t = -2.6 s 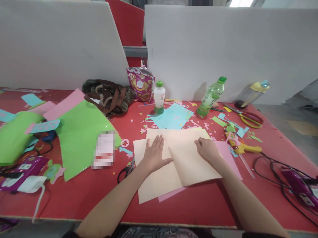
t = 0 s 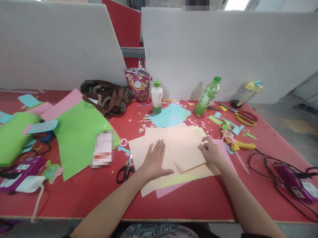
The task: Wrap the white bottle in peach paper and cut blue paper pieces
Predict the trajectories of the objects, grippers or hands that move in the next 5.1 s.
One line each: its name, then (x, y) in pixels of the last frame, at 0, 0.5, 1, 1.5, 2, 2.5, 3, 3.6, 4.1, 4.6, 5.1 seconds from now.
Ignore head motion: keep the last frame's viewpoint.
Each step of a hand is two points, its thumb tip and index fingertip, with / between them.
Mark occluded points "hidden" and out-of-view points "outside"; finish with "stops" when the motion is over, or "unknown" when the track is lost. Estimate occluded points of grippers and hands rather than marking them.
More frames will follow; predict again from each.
peach paper sheet: (185, 148) (185, 149) (188, 151) (191, 143) (182, 154) (182, 146) (174, 150) (175, 151) (188, 160) (182, 154) (201, 189)
white bottle with green cap: (157, 97) (157, 97) (157, 97) (157, 97) (157, 97) (157, 97) (157, 97) (158, 98) (171, 118) (166, 133) (188, 153)
right hand: (200, 145)/(200, 143) (204, 152)/(204, 148) (207, 151)/(207, 148) (218, 141)/(214, 139) (202, 141)/(200, 135) (200, 142)/(197, 142) (200, 145)/(199, 137) (199, 145)/(195, 138) (209, 139)/(208, 143) (195, 144)/(199, 138) (180, 179)/(180, 146)

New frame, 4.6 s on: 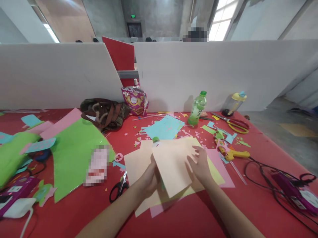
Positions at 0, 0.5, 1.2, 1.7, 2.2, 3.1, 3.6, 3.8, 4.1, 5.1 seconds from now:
peach paper sheet: (174, 165) (184, 201) (184, 201) (184, 201) (184, 201) (184, 201) (184, 201) (184, 201) (184, 201) (176, 176)
white bottle with green cap: (157, 145) (172, 165) (183, 162) (173, 165) (178, 166) (181, 167) (179, 167) (176, 161) (169, 160) (173, 170)
left hand: (161, 155)/(170, 157) (174, 182)/(168, 155) (155, 178)/(152, 163) (166, 173)/(167, 156) (175, 176)/(174, 152) (174, 174)/(174, 159) (172, 168)/(179, 158) (167, 167)/(174, 153) (164, 167)/(172, 151) (156, 169)/(167, 165)
right hand: (187, 155)/(191, 148) (169, 192)/(170, 157) (185, 172)/(178, 156) (186, 177)/(173, 158) (189, 173)/(180, 159) (194, 175)/(188, 159) (191, 173)/(186, 158) (201, 169)/(195, 155) (193, 173)/(186, 169) (192, 172)/(190, 175)

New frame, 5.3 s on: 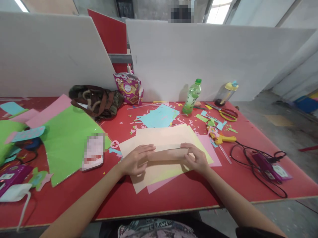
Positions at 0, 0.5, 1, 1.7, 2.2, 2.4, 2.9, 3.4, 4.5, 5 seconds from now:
peach paper sheet: (168, 153) (166, 155) (167, 155) (166, 163) (168, 163) (167, 162) (166, 161) (166, 158) (163, 147) (162, 148)
white bottle with green cap: (167, 152) (167, 154) (167, 155) (166, 153) (164, 145) (162, 144) (164, 147) (163, 147) (163, 149) (163, 150)
left hand: (148, 162)/(157, 151) (155, 154)/(155, 155) (157, 155)/(156, 149) (155, 155)/(158, 146) (155, 154)/(157, 140) (154, 153)/(156, 139) (158, 158)/(159, 143) (154, 156)/(158, 142) (147, 151)/(153, 145) (145, 155)/(149, 150)
right hand: (186, 154)/(186, 157) (184, 155)/(185, 156) (183, 155)/(183, 154) (186, 162)/(185, 166) (188, 163)/(184, 166) (187, 164)/(184, 167) (182, 160)/(181, 162) (182, 159)/(182, 162) (183, 145)/(179, 146) (181, 145)/(179, 148)

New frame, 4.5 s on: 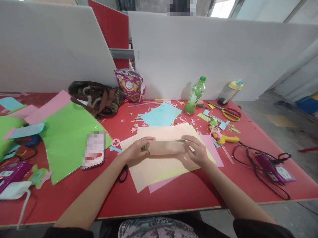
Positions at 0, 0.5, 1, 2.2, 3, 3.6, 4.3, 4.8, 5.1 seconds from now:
peach paper sheet: (167, 148) (167, 150) (167, 152) (168, 152) (167, 154) (168, 155) (163, 152) (156, 134) (165, 140)
white bottle with green cap: (165, 148) (165, 150) (165, 152) (167, 152) (166, 154) (167, 155) (162, 154) (156, 134) (165, 142)
left hand: (149, 150)/(155, 144) (147, 154)/(151, 149) (153, 150)/(153, 153) (151, 146)/(155, 146) (155, 152)/(154, 152) (165, 160)/(161, 151) (177, 140)/(179, 130) (151, 126)/(150, 123) (156, 137)/(155, 130)
right hand: (185, 144)/(182, 146) (183, 145)/(182, 148) (184, 148)/(182, 152) (187, 144)/(181, 144) (180, 149)/(183, 153) (178, 152)/(180, 151) (176, 130)/(178, 118) (163, 148)/(163, 131) (177, 149)/(169, 135)

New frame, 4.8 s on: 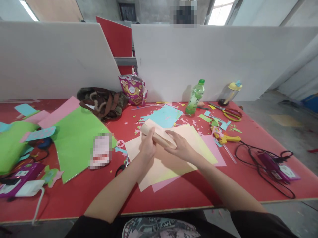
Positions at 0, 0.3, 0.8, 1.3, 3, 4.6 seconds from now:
peach paper sheet: (159, 135) (167, 141) (169, 142) (169, 141) (168, 137) (169, 136)
white bottle with green cap: (159, 135) (167, 142) (169, 143) (169, 143) (168, 138) (172, 136)
left hand: (153, 127)/(152, 125) (158, 138)/(157, 131) (158, 140)/(159, 136) (158, 142)/(161, 140) (157, 134)/(157, 132) (158, 134)/(158, 131)
right hand: (166, 148)/(165, 132) (179, 149)/(171, 136) (178, 146)/(172, 136) (180, 138)/(175, 137) (179, 132)/(175, 131) (230, 139)/(221, 133)

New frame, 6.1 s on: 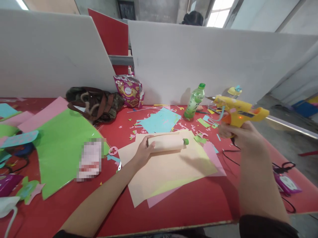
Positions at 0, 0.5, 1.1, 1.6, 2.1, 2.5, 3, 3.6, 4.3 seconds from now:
yellow hot glue gun: (238, 111) (185, 128) (172, 126) (181, 123) (192, 125) (197, 123) (200, 140) (193, 153) (194, 156)
right hand: (221, 127)/(226, 128) (183, 140)/(178, 135) (171, 133)/(164, 125) (176, 129)/(173, 124) (184, 131)/(183, 130) (190, 130)/(186, 127) (202, 146)/(197, 152) (196, 152)/(201, 155) (196, 178)/(192, 184)

